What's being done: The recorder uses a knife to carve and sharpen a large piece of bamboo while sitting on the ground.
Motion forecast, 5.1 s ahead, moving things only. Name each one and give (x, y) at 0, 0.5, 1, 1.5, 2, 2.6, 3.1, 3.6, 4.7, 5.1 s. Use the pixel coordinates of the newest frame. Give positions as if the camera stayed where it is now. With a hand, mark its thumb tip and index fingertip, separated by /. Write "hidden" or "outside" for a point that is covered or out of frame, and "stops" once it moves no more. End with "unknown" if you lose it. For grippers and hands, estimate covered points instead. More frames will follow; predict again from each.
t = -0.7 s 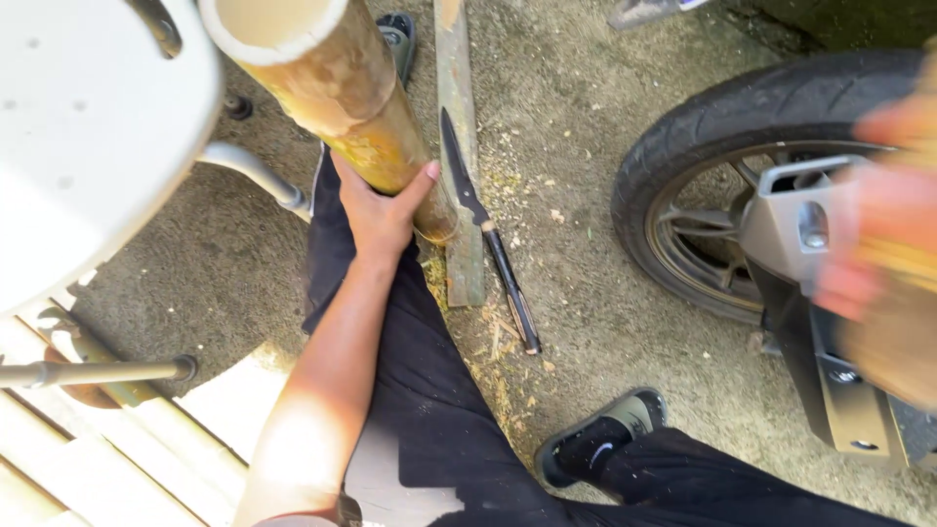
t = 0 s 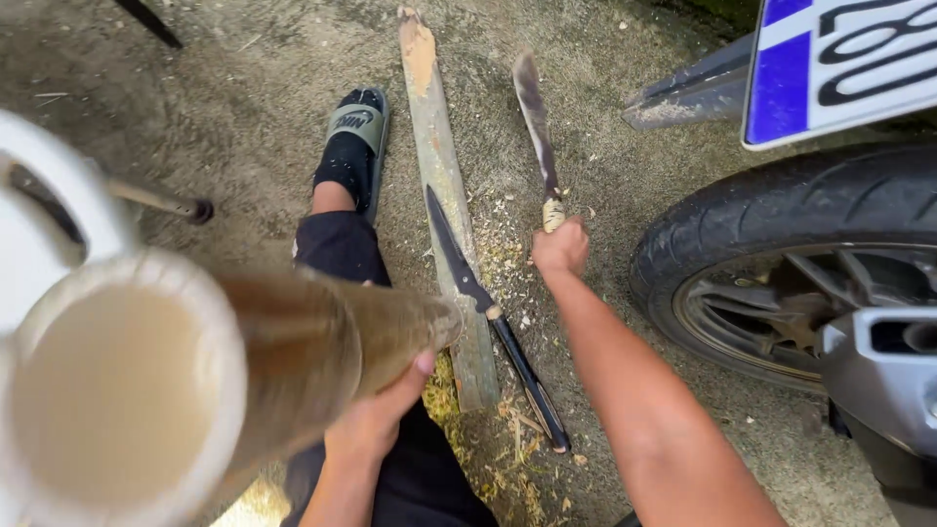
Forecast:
large bamboo tube: (263, 373) (372, 383) (362, 336) (347, 243) (366, 198) (422, 250) (451, 269) (425, 265) (438, 258) (443, 257)
long black-handled knife: (493, 313) (493, 313) (493, 313) (497, 315) (519, 351) (519, 375) (501, 390) (503, 384) (518, 389) (515, 383)
machete with pale wrapped handle: (543, 161) (587, 146) (603, 159) (737, 233) stops
left hand: (429, 356)/(376, 304) (388, 371)/(407, 356) (452, 342)/(386, 283) (470, 318)/(396, 257) (478, 275)/(375, 211) (413, 264)/(296, 211) (430, 260)/(394, 193) (391, 267)/(353, 195) (425, 269)/(376, 173) (432, 277)/(390, 180)
right hand: (540, 233)/(564, 228) (578, 208)/(607, 205) (577, 221)/(605, 214) (522, 385)/(537, 368) (542, 414)/(553, 412) (545, 403)/(537, 437) (530, 409)/(529, 447) (534, 409)/(536, 450) (543, 407)/(543, 450) (541, 408)/(545, 453)

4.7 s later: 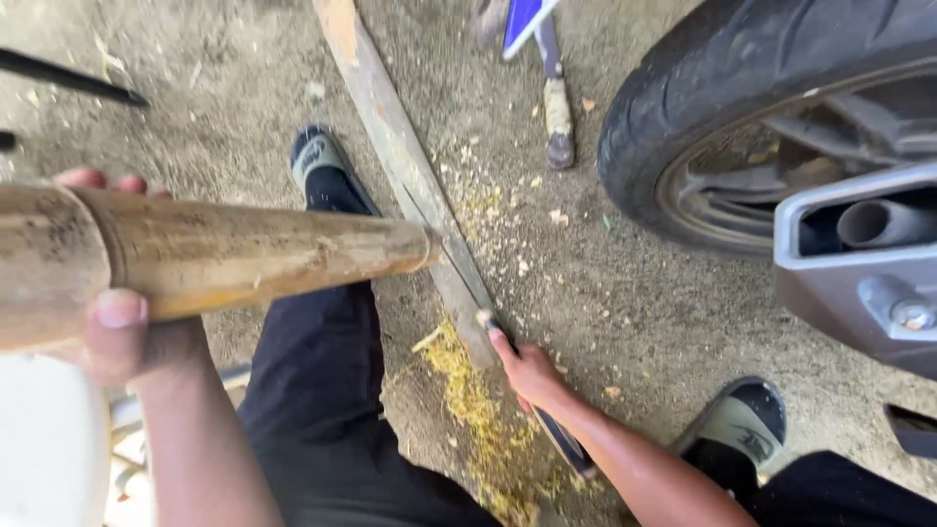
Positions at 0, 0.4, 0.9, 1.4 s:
left hand: (128, 288)/(49, 199) (127, 296)/(67, 201) (141, 298)/(55, 195) (152, 303)/(81, 213)

